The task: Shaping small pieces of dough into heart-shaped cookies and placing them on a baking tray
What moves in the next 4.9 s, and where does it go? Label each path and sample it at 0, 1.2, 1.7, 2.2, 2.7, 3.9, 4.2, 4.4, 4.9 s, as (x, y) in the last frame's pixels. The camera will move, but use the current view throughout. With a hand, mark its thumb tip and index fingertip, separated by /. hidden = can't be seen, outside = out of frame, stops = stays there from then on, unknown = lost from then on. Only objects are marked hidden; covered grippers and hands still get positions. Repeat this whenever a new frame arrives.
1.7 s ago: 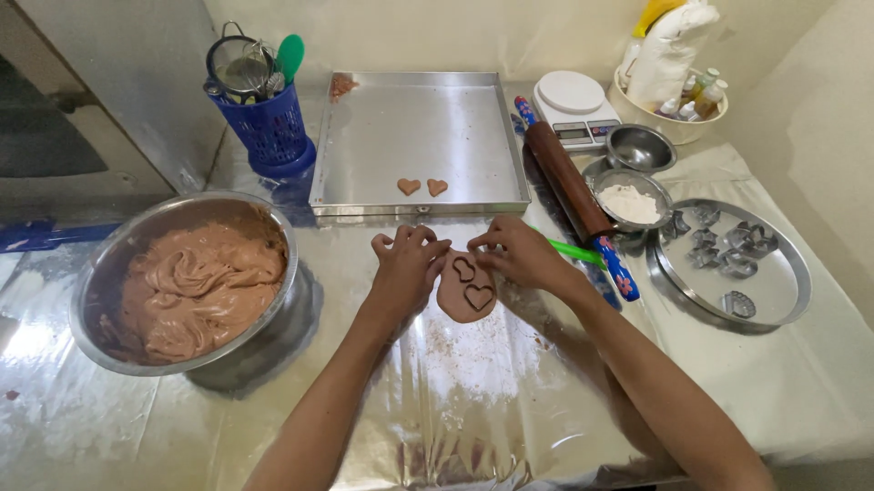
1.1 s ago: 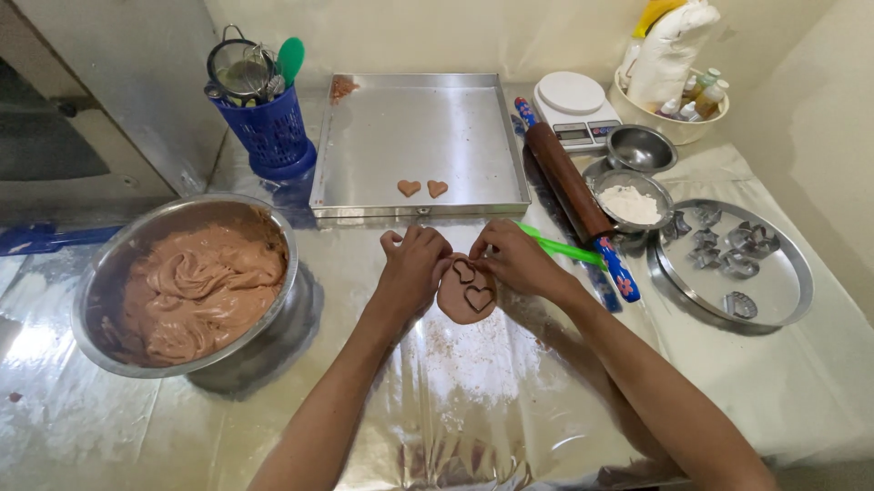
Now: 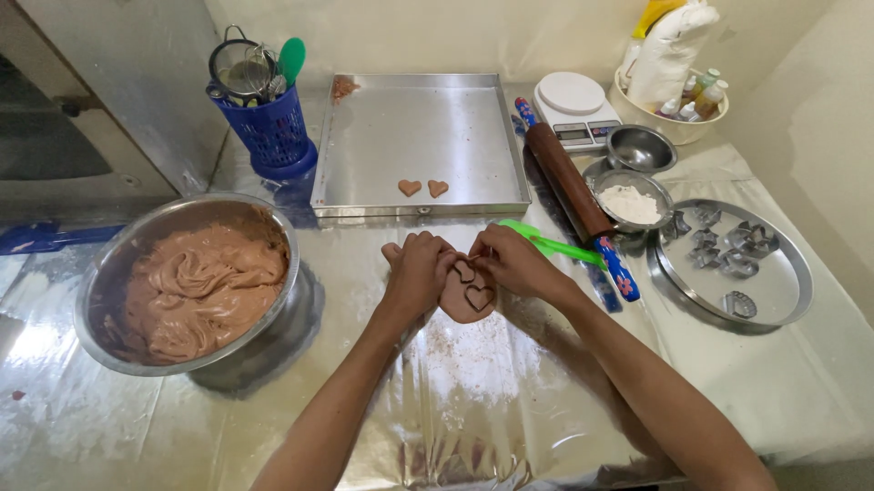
piece of brown dough: (466, 293) (467, 297) (468, 297) (466, 296) (474, 297) (501, 279) stops
left hand: (452, 258)/(451, 257) (445, 293)/(444, 284) (457, 278)/(458, 271) (451, 267)/(452, 262) (456, 298)/(454, 276) (470, 323)/(467, 297) (457, 312)/(461, 304) (460, 320)/(467, 289) (464, 321)/(459, 308)
right hand: (474, 264)/(476, 258) (481, 271)/(484, 265) (482, 280)/(486, 273) (487, 277)/(487, 275) (481, 256)/(487, 266) (497, 247)/(491, 261) stops

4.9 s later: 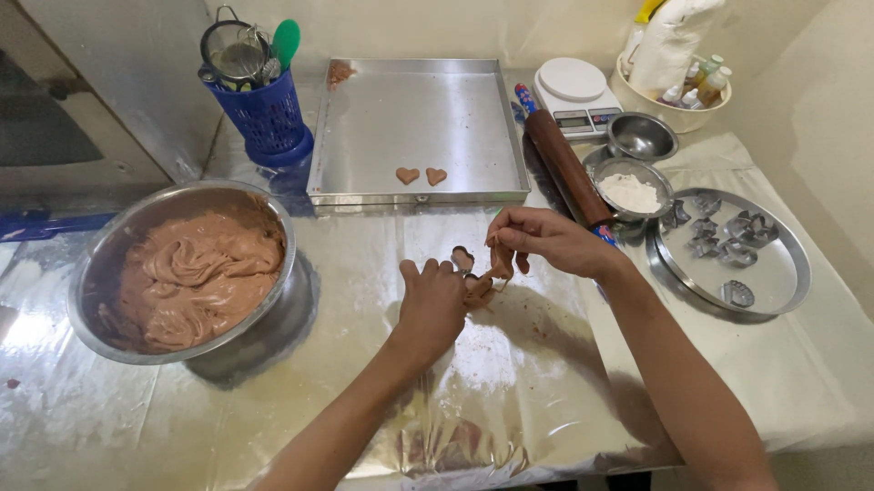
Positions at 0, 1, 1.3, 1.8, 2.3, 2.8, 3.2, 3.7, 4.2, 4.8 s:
piece of brown dough: (498, 267) (433, 244) (413, 253) (394, 246) (376, 240) (377, 239) (380, 218) (367, 227) (386, 212) (387, 236)
left hand: (462, 310)/(457, 297) (413, 208)/(413, 214) (412, 199)/(419, 212) (395, 276)/(394, 259) (372, 186)/(379, 218) (348, 181)/(377, 227) (367, 188)/(384, 185) (341, 183)/(377, 196) (369, 192)/(391, 184) (390, 196)/(400, 208)
right hand: (498, 232)/(490, 245) (467, 243)/(447, 223) (475, 239)/(468, 226) (483, 237)/(481, 226) (484, 235)/(480, 225) (483, 236)/(481, 225) (484, 235)/(480, 224) (482, 240)/(481, 226) (483, 241)/(484, 228) (476, 303)/(483, 276)

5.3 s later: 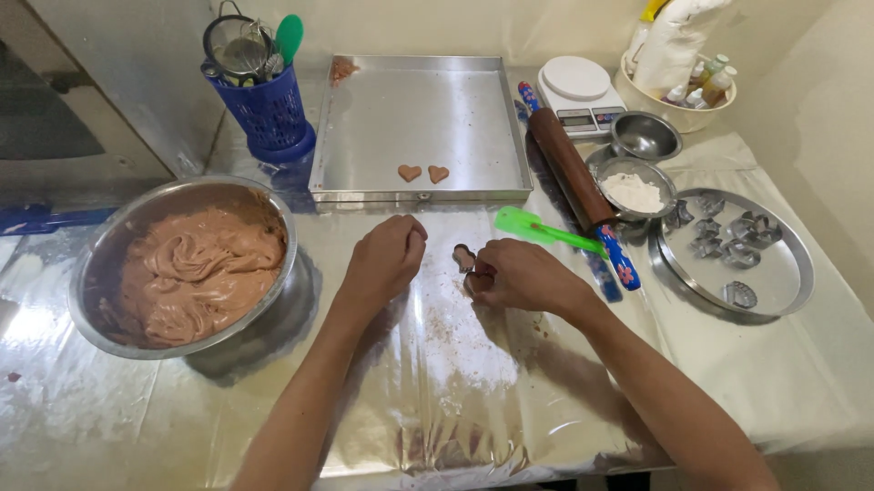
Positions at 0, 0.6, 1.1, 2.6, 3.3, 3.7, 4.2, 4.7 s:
heart-shaped metal cookie cutter: (478, 282) (478, 282) (478, 280) (478, 278) (528, 269) (522, 266) (504, 274) (612, 182)
left hand: (415, 234)/(421, 242) (431, 267)/(429, 255) (449, 281)/(447, 274) (462, 292)/(460, 275) (470, 295)/(461, 278) (460, 286)/(455, 278) (467, 290)/(456, 283) (470, 291)/(461, 281)
right hand: (477, 303)/(490, 282) (476, 298)/(491, 282) (476, 299)/(488, 278) (484, 289)/(486, 270) (532, 287)/(534, 263) (524, 286)/(528, 260) (502, 296)/(511, 269) (599, 186)/(613, 165)

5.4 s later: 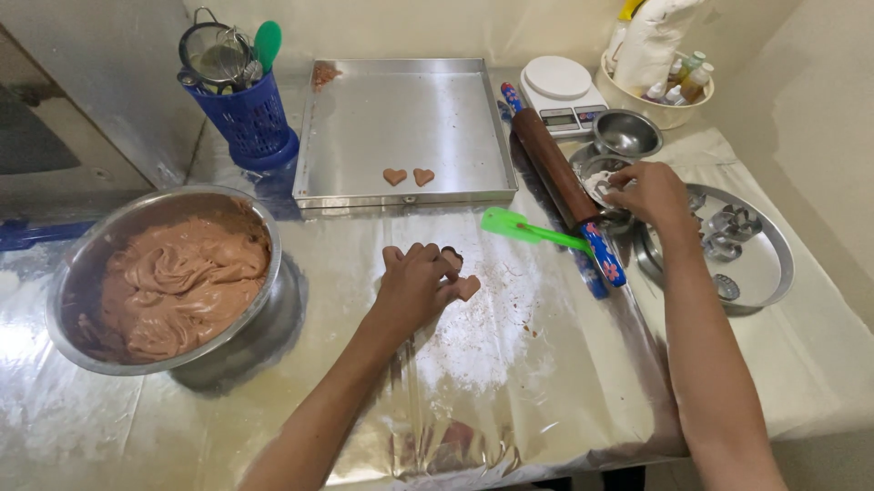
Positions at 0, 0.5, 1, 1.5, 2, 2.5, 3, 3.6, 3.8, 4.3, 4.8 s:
heart-shaped metal cookie cutter: (605, 188) (613, 185) (608, 183) (464, 285) stops
left hand: (459, 293)/(451, 284) (452, 289)/(448, 276) (436, 279)/(433, 272) (428, 269)/(424, 261) (434, 274)/(432, 269) (451, 289)/(445, 281) (451, 294)/(447, 288) (429, 269)/(425, 263) (433, 280)/(430, 275) (437, 289)/(435, 285) (434, 287)/(433, 284)
right hand: (610, 200)/(613, 185) (610, 198)/(613, 179) (601, 196)/(609, 179) (473, 292)/(471, 273) (473, 297)/(469, 280) (473, 298)/(471, 284) (480, 298)/(470, 286) (466, 307)/(474, 290) stops

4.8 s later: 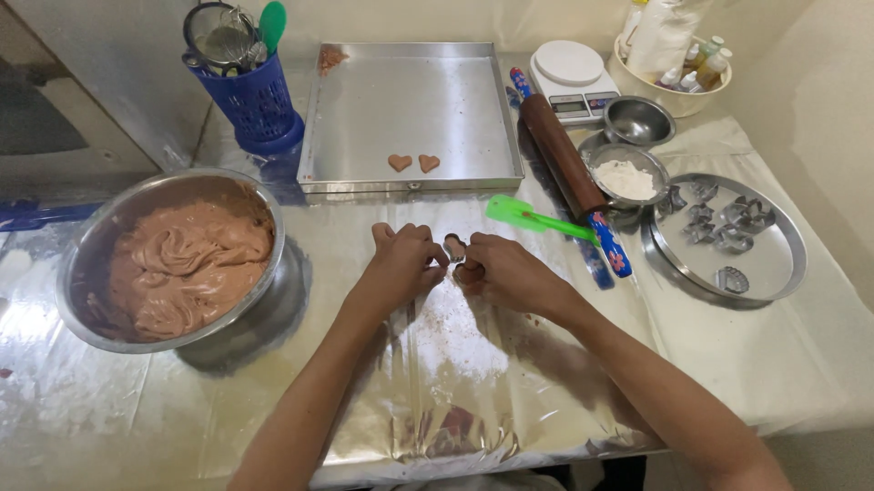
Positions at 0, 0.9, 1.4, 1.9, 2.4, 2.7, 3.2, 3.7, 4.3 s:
heart-shaped metal cookie cutter: (468, 274) (487, 248) (515, 254) (510, 256) hidden hidden hidden hidden hidden
left hand: (439, 275)/(438, 271) (449, 282)/(446, 274) (454, 282)/(448, 281) (434, 268)/(436, 266) (433, 269)/(437, 257) (433, 268)/(437, 256) (433, 270)/(438, 258) (457, 260)/(460, 235) (418, 257)/(427, 249)
right hand: (470, 292)/(479, 278) (486, 264)/(493, 245) (522, 266)/(522, 245) (501, 276)/(500, 261) (500, 274)/(491, 274) (497, 270)/(493, 274) (497, 282)/(499, 280) (468, 253)/(472, 248) (486, 262)/(485, 260)

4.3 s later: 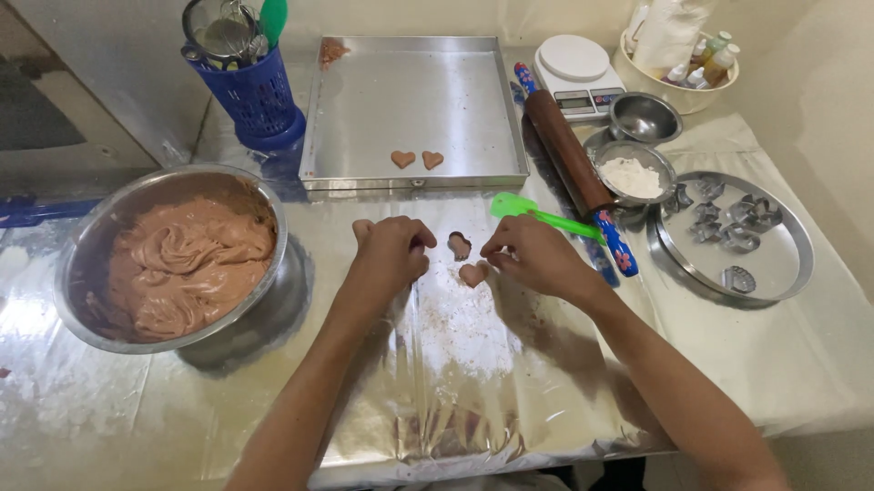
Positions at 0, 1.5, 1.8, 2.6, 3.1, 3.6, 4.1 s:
bright green plastic spatula: (538, 214) (545, 239) (550, 272) (533, 267) (530, 268) (527, 270) (512, 271)
left hand: (422, 255)/(431, 247) (442, 271)/(447, 269) (445, 278)/(449, 279) stops
right hand: (491, 261)/(490, 259) (562, 237)/(578, 242) (569, 263)/(587, 275) (542, 263)/(559, 272) (541, 262)/(553, 271) (533, 263)/(547, 270) (513, 265)/(524, 273)

